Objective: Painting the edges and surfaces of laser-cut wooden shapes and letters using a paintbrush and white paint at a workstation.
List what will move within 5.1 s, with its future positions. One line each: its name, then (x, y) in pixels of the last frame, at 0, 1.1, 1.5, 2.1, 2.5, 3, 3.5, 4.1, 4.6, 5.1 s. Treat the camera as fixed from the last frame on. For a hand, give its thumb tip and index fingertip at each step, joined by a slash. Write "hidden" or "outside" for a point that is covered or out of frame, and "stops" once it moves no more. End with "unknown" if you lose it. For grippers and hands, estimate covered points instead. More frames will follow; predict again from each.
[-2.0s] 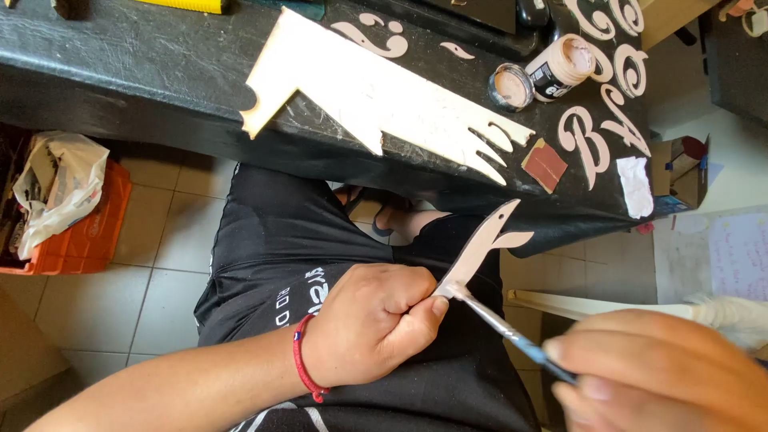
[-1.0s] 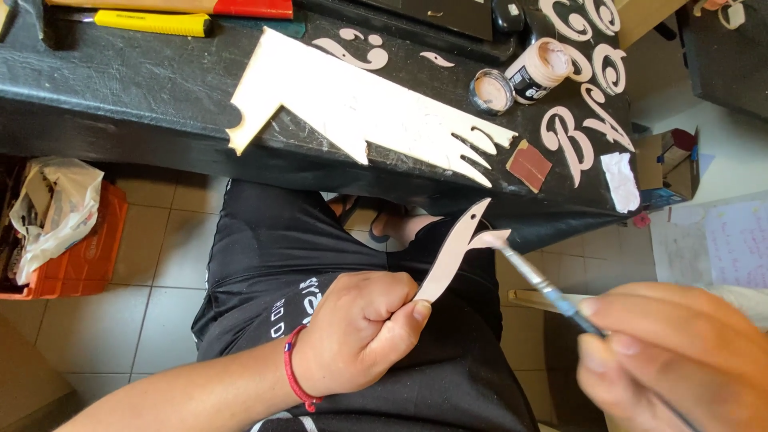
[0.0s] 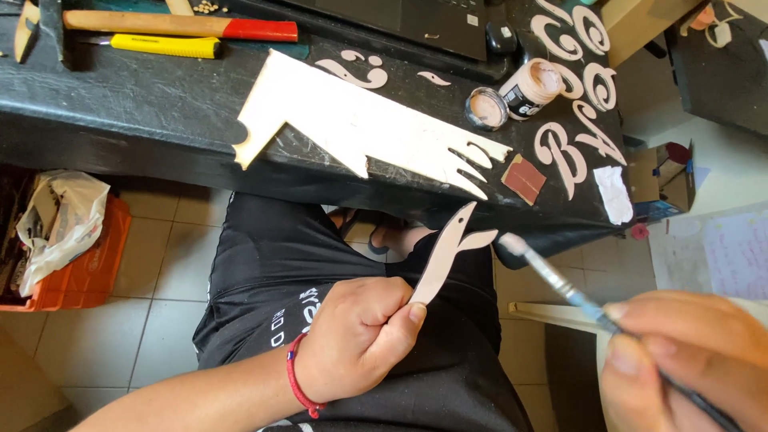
paintbrush with black and blue handle: (604, 319) (610, 291) (517, 322) (546, 301) (528, 330) (537, 352) (594, 166) (630, 44) (614, 65) (617, 122)
forked leaf-shaped wooden cutout: (445, 252) (442, 250) (441, 252) (446, 253) (454, 256) (456, 258) (447, 242) (360, 209) (383, 183) (407, 161)
left hand: (417, 305)/(388, 331) (415, 303)/(380, 325) (416, 302)/(382, 327) (419, 307)/(386, 328) (423, 311)/(390, 332) (425, 313)/(389, 335) (424, 296)/(404, 320) (369, 260)/(383, 269) (383, 232)/(394, 246) (424, 203)/(428, 221)
right hand: (622, 342)/(661, 323) (605, 292)/(631, 299) (515, 355)/(539, 348) (562, 343)/(575, 323) (543, 374)/(553, 347) (564, 396)/(576, 367) unknown

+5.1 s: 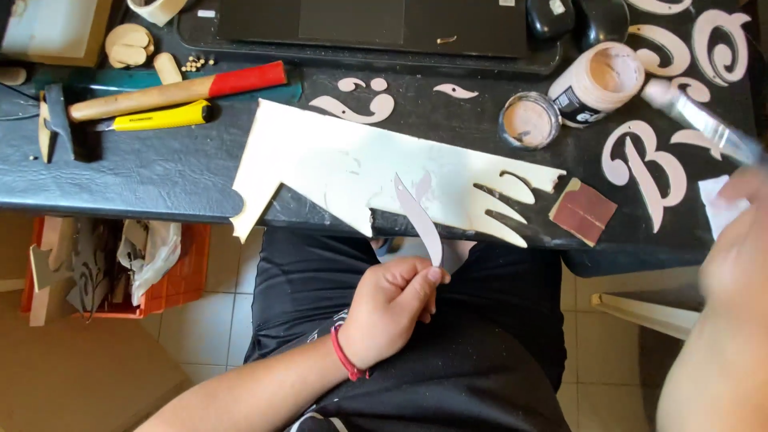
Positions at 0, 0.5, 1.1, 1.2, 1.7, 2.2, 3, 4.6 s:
paintbrush with black and blue handle: (734, 143) (534, 268) (516, 337) (504, 345) (484, 336) (553, 273) (711, 69) outside
forked leaf-shaped wooden cutout: (419, 217) (447, 260) (442, 306) (430, 321) (409, 335) (386, 306) (348, 284) (314, 389)
left hand: (437, 271)/(446, 288) (456, 306)/(461, 301) (427, 371)/(422, 331) (393, 391)/(388, 289) (376, 377)/(396, 283) (355, 325)/(364, 264) (313, 307)/(304, 244) (264, 346)/(321, 303)
right hand: (765, 188)/(727, 196) (455, 302)/(519, 273) (448, 325)/(496, 333) (448, 332)/(487, 353) (433, 335)/(464, 349) (506, 301)/(526, 277) (675, 76)/(682, 68) outside

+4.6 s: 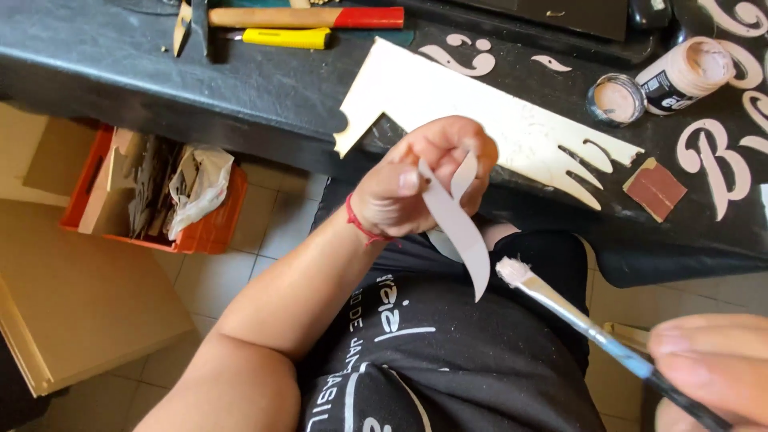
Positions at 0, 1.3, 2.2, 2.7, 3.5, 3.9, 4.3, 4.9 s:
paintbrush with black and blue handle: (636, 365) (557, 368) (574, 363) (597, 389) (512, 373) (576, 407) (587, 338) (547, 378)
forked leaf-shaped wooden cutout: (456, 226) (439, 242) (447, 254) (444, 250) (441, 242) (446, 248) (447, 267) (443, 266)
left hand: (419, 179)/(479, 147) (403, 202)/(467, 171) (419, 213)/(485, 183) (416, 214)/(484, 185) (418, 204)/(477, 178) (417, 209)/(480, 183) (425, 229)/(495, 213) (419, 230)/(488, 217)
right hand: outside/(671, 367) (586, 406)/(603, 397) (617, 419)/(632, 404) outside (536, 413)/(547, 399) outside/(621, 429) (638, 377)/(641, 366) (582, 424)/(576, 417)

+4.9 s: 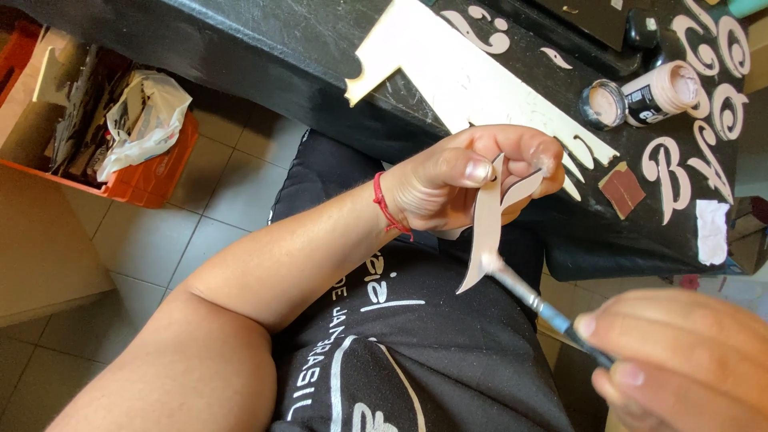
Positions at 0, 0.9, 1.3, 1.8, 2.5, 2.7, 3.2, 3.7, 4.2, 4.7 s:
paintbrush with black and blue handle: (574, 336) (600, 370) (552, 367) (620, 353) (654, 385) (649, 389) (643, 387) (624, 373) (555, 341) (583, 323)
forked leaf-shaped wooden cutout: (487, 220) (494, 224) (494, 211) (517, 193) (579, 57) (583, 66) (554, 66) (547, 69) stops
curled wooden cutout with round end: (478, 41) (478, 41) (478, 41) (478, 41) (478, 41) (478, 41) (478, 41) (478, 41) (490, 41) (560, 36)
left hand: (488, 171)/(548, 173) (491, 174)/(554, 171) (485, 157)/(549, 148) (490, 153)/(542, 117) (569, 44)/(573, 7) (577, 55)/(580, 27) (526, 55)/(538, 26) outside (446, 3)/(451, 17) (498, 62)/(497, 50)
right hand: (596, 380)/(615, 367) (631, 416)/(652, 400) (562, 412)/(589, 392) (637, 397)/(666, 386) (666, 399)/(677, 389) (647, 393)/(664, 387) (643, 391)/(659, 387) (650, 392)/(655, 397) (565, 363)/(552, 355) unknown

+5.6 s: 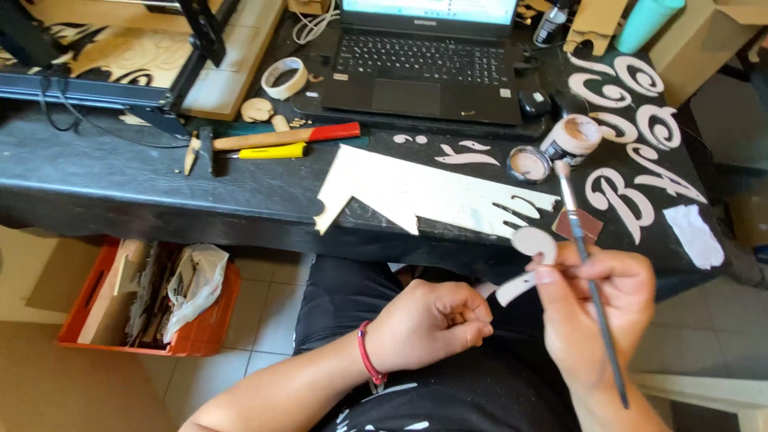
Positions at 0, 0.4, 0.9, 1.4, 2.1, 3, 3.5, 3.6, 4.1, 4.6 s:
paintbrush with black and blue handle: (588, 270) (571, 297) (537, 305) (529, 300) (528, 303) (685, 94) (648, 135) (644, 133) (636, 127) (652, 118)
curled wooden cutout with round end: (536, 264) (523, 306) (493, 321) (486, 315) (483, 309) (440, 280) (436, 249) (431, 252) (421, 260) (442, 245)
left hand: (487, 329)/(489, 327) (461, 325)/(462, 328) (414, 279)/(410, 312) (424, 287)/(424, 307) (456, 335)/(476, 334) (423, 312)/(432, 309) (436, 266)/(440, 273) (430, 271)/(437, 276) (411, 282)/(419, 271) (416, 272)/(428, 255)
right hand: (542, 274)/(588, 273) (531, 311)/(571, 309) (502, 323)/(538, 323) (496, 319)/(529, 319) (496, 311)/(523, 314) (645, 105)/(644, 105) (615, 131)/(625, 127) (610, 130)/(619, 126) (604, 124)/(606, 123) (619, 117)/(618, 119)

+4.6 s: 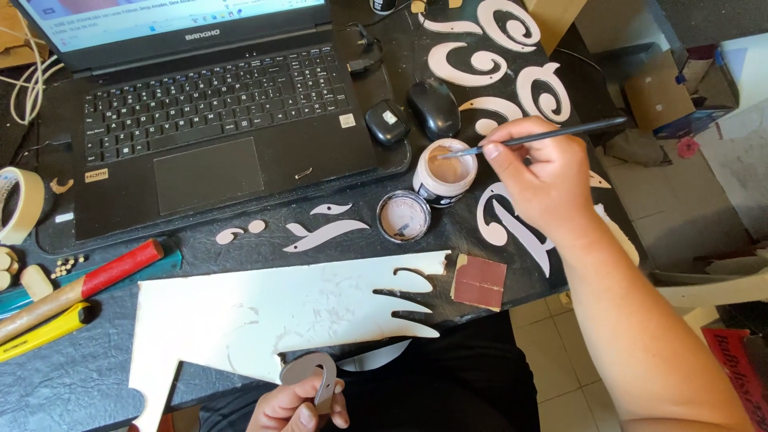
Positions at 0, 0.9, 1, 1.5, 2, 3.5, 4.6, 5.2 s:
paintbrush with black and blue handle: (528, 138) (582, 144) (590, 157) (551, 393) outside outside outside outside
curled wooden cutout with round end: (324, 372) (336, 361) (343, 359) (348, 378) outside outside outside outside
left hand: (307, 411)/(317, 373) (317, 404)/(346, 376) (322, 407)/(354, 378) outside outside outside outside outside
right hand: (488, 143)/(487, 144) (544, 140)/(550, 140) (569, 152)/(576, 153) (576, 431)/(596, 380) outside outside outside outside

